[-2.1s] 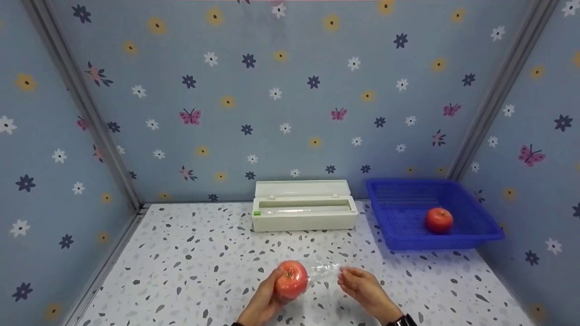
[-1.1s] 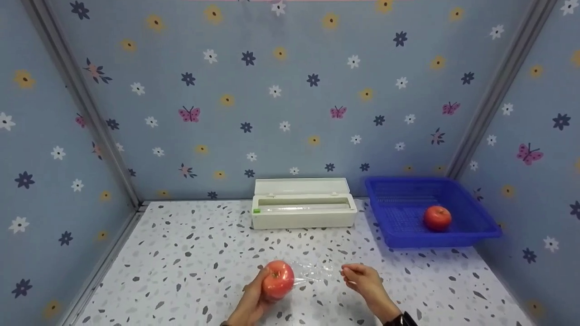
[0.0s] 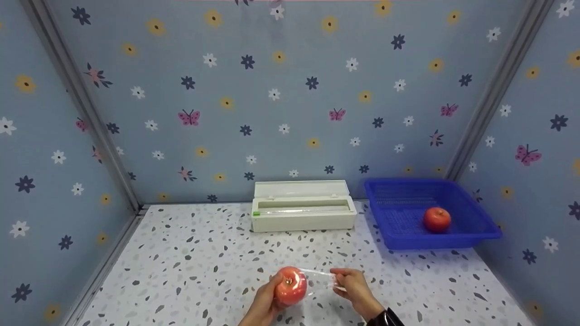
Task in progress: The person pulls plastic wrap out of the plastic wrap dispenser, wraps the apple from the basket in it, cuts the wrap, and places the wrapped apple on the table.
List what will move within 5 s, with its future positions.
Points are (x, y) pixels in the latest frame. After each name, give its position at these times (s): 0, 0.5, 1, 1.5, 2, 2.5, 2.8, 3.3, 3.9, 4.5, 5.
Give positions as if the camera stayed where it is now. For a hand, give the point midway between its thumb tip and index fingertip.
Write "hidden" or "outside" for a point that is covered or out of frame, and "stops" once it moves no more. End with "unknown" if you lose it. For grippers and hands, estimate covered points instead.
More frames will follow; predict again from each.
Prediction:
red apple: (291, 285) (289, 283) (290, 279) (296, 272) (305, 273) (306, 275) (306, 277) (311, 277) (318, 280) stops
left hand: (280, 268) (280, 266) (278, 263) (284, 253) (292, 255) (293, 259) (294, 263) (293, 263) (308, 275) stops
right hand: (327, 269) (323, 270) (326, 263) (316, 264) (309, 271) (309, 270) (311, 271) (313, 264) (318, 259) (322, 260) (317, 262)

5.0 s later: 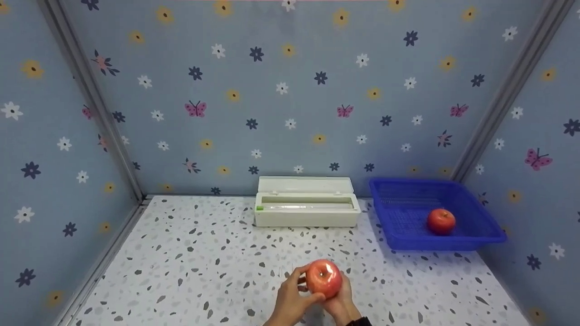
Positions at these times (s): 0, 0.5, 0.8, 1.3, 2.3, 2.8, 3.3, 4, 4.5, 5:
red apple: (324, 278) (324, 277) (320, 270) (322, 269) (316, 266) (267, 244) (206, 240) (194, 237) (197, 243) (197, 243)
clear plastic wrap sheet: (328, 275) (325, 277) (320, 269) (322, 269) (318, 265) hidden hidden hidden hidden hidden
left hand: (313, 274) (312, 271) (309, 263) (307, 262) (307, 260) (258, 240) (199, 236) (184, 236) (187, 242) (187, 241)
right hand: (320, 259) (321, 259) (315, 250) (317, 251) (315, 251) (333, 248) (360, 261) (358, 267) stops

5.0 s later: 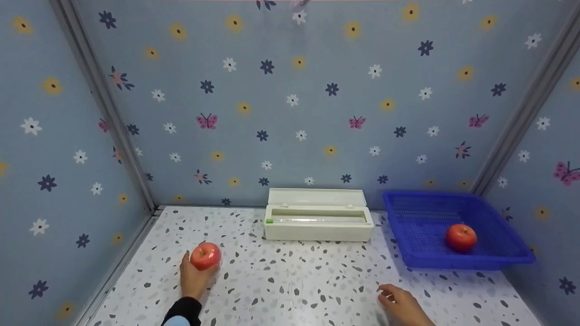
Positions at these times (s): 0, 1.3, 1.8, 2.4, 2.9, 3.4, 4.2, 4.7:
clear plastic wrap sheet: hidden hidden (321, 219) (318, 219) (318, 218) (318, 217) (320, 209) (320, 205)
left hand: (196, 254) (261, 221) (276, 216) (279, 217) (280, 216) (280, 212) (277, 203) (360, 197)
right hand: (371, 289) (366, 237) (352, 216) (346, 219) (347, 218) (347, 215) (357, 207) (268, 197)

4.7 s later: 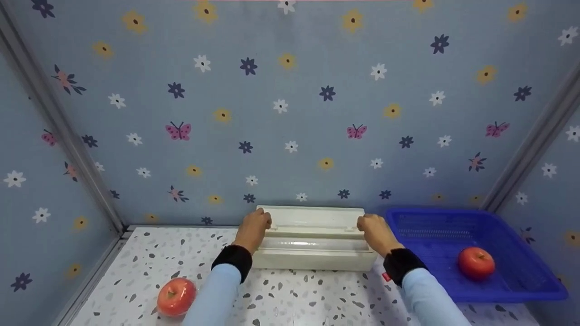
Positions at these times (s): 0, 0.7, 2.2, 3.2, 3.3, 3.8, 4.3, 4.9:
clear plastic wrap sheet: (314, 231) (318, 226) (317, 210) (323, 200) (324, 199) (327, 204) (332, 240) (339, 300)
left hand: (361, 221) (371, 212) (380, 188) (265, 161) (264, 159) (264, 165) (263, 223) outside
right hand: (253, 220) (254, 208) (249, 184) (386, 169) (387, 168) (397, 175) (419, 231) outside

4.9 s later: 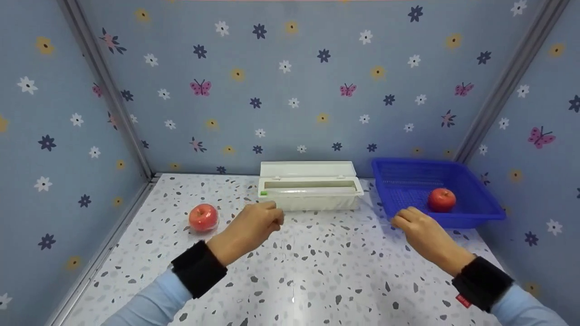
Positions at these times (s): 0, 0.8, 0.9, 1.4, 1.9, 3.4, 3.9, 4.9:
clear plastic wrap sheet: (328, 209) (320, 241) (318, 240) (318, 241) (318, 241) (318, 236) stops
left hand: (275, 222) (271, 286) (269, 287) unknown
right hand: (392, 221) (369, 277) (365, 280) (363, 286) (363, 288) (420, 189) (431, 189) (430, 195)

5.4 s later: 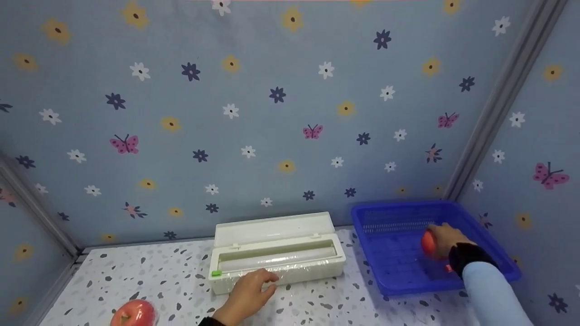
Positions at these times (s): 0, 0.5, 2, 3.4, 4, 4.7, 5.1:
red apple: (431, 243) (425, 247) outside outside stops
left hand: (271, 279) (271, 285) outside outside outside outside outside
right hand: (422, 242) (410, 242) outside outside outside stops

